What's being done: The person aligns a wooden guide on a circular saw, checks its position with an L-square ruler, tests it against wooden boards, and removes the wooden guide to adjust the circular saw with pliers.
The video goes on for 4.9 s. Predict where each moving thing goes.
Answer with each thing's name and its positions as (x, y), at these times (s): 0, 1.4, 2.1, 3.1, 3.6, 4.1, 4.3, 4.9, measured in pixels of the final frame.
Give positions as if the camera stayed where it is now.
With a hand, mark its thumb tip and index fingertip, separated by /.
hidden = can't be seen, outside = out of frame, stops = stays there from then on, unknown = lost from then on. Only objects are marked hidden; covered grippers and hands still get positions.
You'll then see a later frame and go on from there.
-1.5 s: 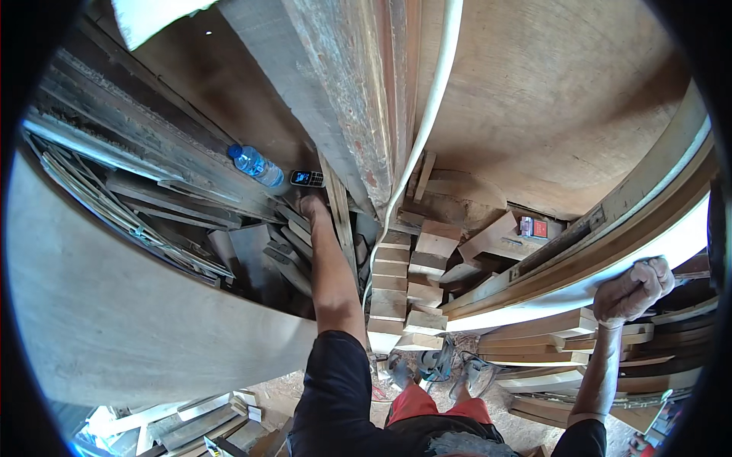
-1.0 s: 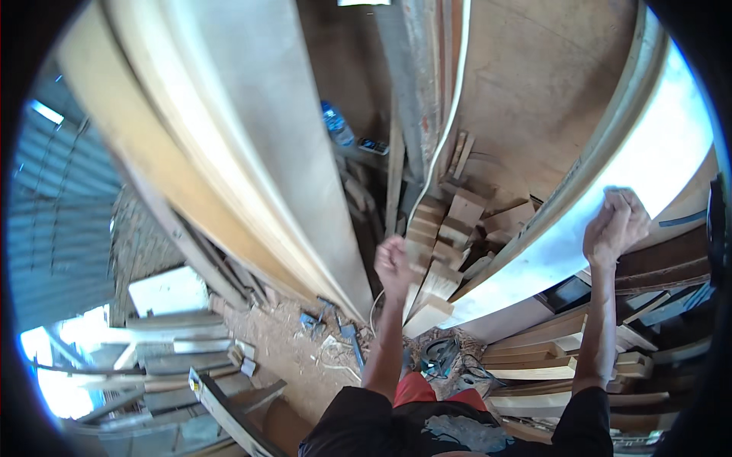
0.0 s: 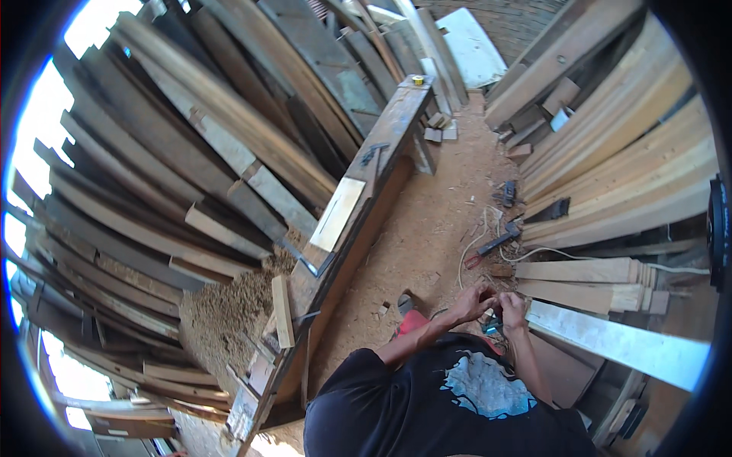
wooden-handled hammer: (375, 166) (375, 166) (375, 166) (375, 166) (375, 166) (377, 160) (382, 151) (376, 154)
dark knotted strap: (367, 158) (367, 158) (373, 158) (303, 286) (301, 287) (301, 287) (301, 287) hidden
left hand: (493, 302)/(492, 295) (309, 299)/(308, 302) (314, 310)/(301, 311) (315, 309)/(306, 310) (304, 289)/(294, 285) unknown
right hand: (503, 294)/(500, 298) (364, 272)/(369, 272) (377, 165)/(366, 158) (311, 288)/(314, 283) (340, 249)/(345, 248) (373, 196)/(380, 186) (380, 183)/(386, 173) (429, 257)/(434, 259)

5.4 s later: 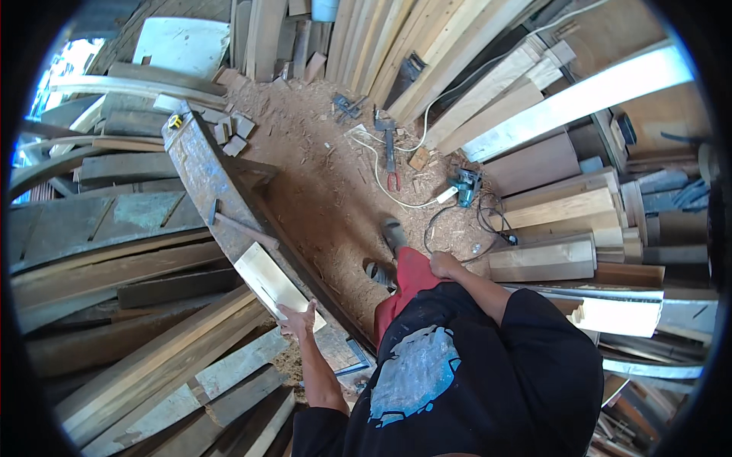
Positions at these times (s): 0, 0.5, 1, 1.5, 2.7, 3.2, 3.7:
red-handled pliers: (393, 179) (393, 179) (393, 179) (393, 179) (395, 172) (408, 177) (409, 181)
left hand: (316, 303)/(275, 304) (310, 302)/(269, 303) (381, 300)/(364, 290) (437, 329)/(431, 320) (368, 301)/(358, 301) (367, 270)/(357, 269) (340, 229)/(332, 224)
right hand: (433, 265)/(436, 266) (446, 271)/(447, 272) (461, 265)/(462, 267) (465, 260)/(466, 261) (394, 179)/(400, 170) (407, 183)/(412, 180) (447, 184)/(449, 180)

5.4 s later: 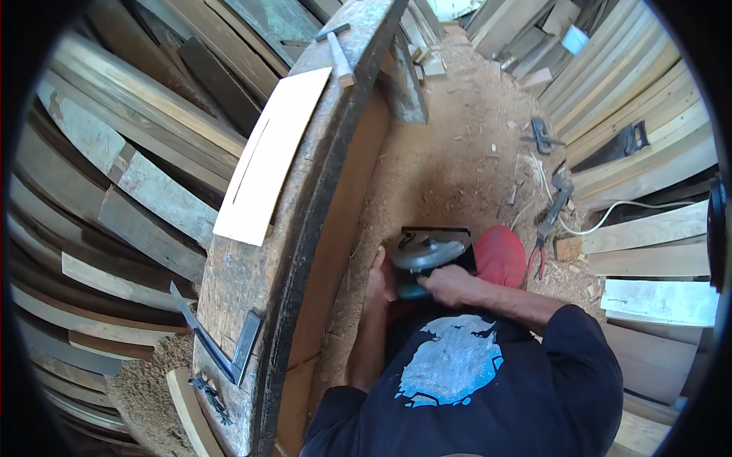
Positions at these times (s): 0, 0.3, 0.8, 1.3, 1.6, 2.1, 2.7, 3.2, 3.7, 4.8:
teal circular saw: (427, 258) (419, 273) (426, 276) (466, 256) (464, 256) (412, 265) (394, 284) (399, 283) (398, 286) (398, 291)
slotted wooden guide board: (269, 154) (269, 154) (269, 154) (269, 154) (269, 154) (269, 154) (269, 154) (278, 152) (306, 157) (412, 248)
left hand: (386, 254)/(401, 245) (394, 278)/(400, 261) (399, 294)/(392, 268) (452, 307)/(454, 281) (438, 299)/(432, 257) (381, 264)/(375, 251) (374, 286)/(366, 286) (378, 281)/(370, 276) (376, 289)/(368, 289) (376, 290)/(367, 281)
right hand: (434, 294)/(423, 283) (437, 318)/(426, 309) (460, 235)/(442, 242) (514, 206)/(503, 218) (511, 201)/(498, 215) (453, 227)/(445, 238) (421, 242)/(427, 239) (240, 209)/(239, 183) (291, 167)/(306, 96) (413, 233)/(415, 239)

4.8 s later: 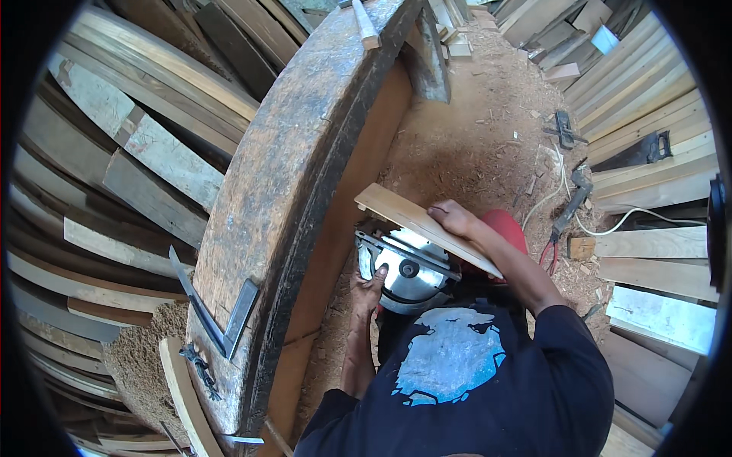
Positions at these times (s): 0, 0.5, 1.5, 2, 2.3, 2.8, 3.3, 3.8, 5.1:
teal circular saw: (408, 270) (409, 273) (464, 230) (507, 231) (499, 228) (514, 232) (509, 229) (523, 227) (501, 218)
slotted wooden guide board: (426, 227) (419, 241) (475, 201) (514, 200) (513, 205) (525, 198) (521, 191) (538, 194) (508, 193)
left hand: (385, 267)/(376, 256) (387, 267)/(378, 255) (436, 210)/(435, 203) (479, 182)/(479, 179) (508, 172)/(481, 161) (524, 180)/(493, 162) (523, 182)/(489, 161) (531, 183)/(496, 162) (504, 180)/(468, 164)
right hand: (429, 211)/(431, 219) (416, 221)/(422, 229) (476, 179)/(470, 178) (530, 180)/(523, 171) (535, 190)/(532, 186) (535, 264)/(556, 221) (533, 259)/(549, 220) (605, 168)/(602, 143) (239, 347)/(232, 335)

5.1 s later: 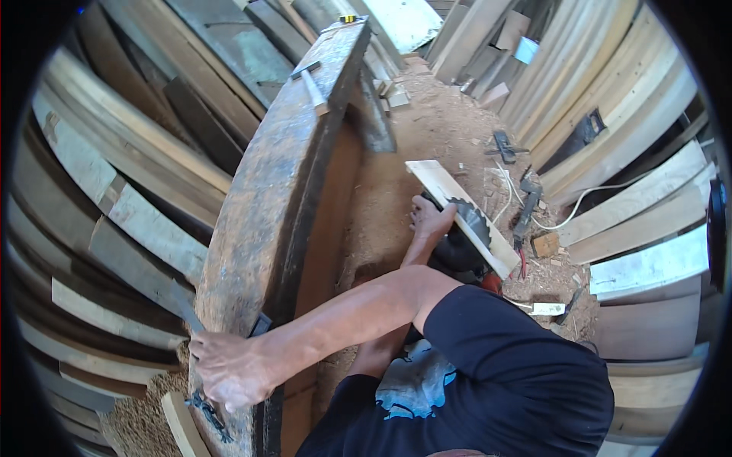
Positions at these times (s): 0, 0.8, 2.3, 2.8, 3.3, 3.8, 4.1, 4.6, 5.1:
teal circular saw: (460, 240) (446, 252) (446, 257) (450, 253) (460, 243) (457, 256) (445, 252) (463, 248) (473, 247)
slotted wooden guide board: (462, 217) (450, 222) (450, 227) (452, 222) (428, 183) (445, 210) (451, 225) (479, 223) (491, 218)
metal L-square ruler: (258, 329) (258, 329) (258, 329) (258, 329) (248, 357) (334, 149) (541, 129) (567, 180) (575, 180)
left hand: (454, 206)/(421, 202) (438, 211)/(411, 207) (435, 217)/(412, 215) (440, 212)/(413, 209) (454, 210)/(417, 204) (448, 213)/(413, 207) (435, 214)/(413, 208) (468, 205)/(444, 195) (485, 203)/(453, 189)
right hand: (244, 388)/(236, 380) (395, 136)/(395, 130) (540, 166)/(547, 175) (479, 83)/(476, 85) (266, 353)/(235, 342) (341, 172)/(334, 162) (572, 140)/(565, 142) (599, 177)/(594, 184) (604, 180)/(602, 190)

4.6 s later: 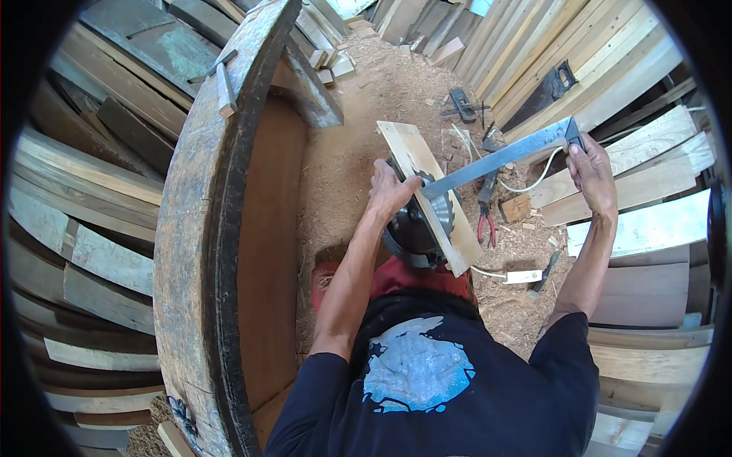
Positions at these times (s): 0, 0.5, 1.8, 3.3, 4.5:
teal circular saw: (416, 226) (427, 225) (438, 230) (394, 234) (402, 209)
slotted wooden guide board: (431, 197) (444, 191) (465, 228) (408, 206) (418, 181)
metal L-square ruler: (532, 145) (541, 143) (207, 171) (174, 232) (174, 232)
red-handled pliers: (486, 226) (486, 226) hidden (479, 216) (446, 274)
left hand: (416, 179)/(389, 169) (435, 175)/(398, 161) (442, 181)/(405, 163) (389, 182)/(376, 176) (392, 161)/(400, 162)
right hand: (572, 142)/(565, 149) (577, 142)/(575, 154) (285, 184)/(255, 147) (477, 230)/(485, 228) (475, 307)/(467, 300)

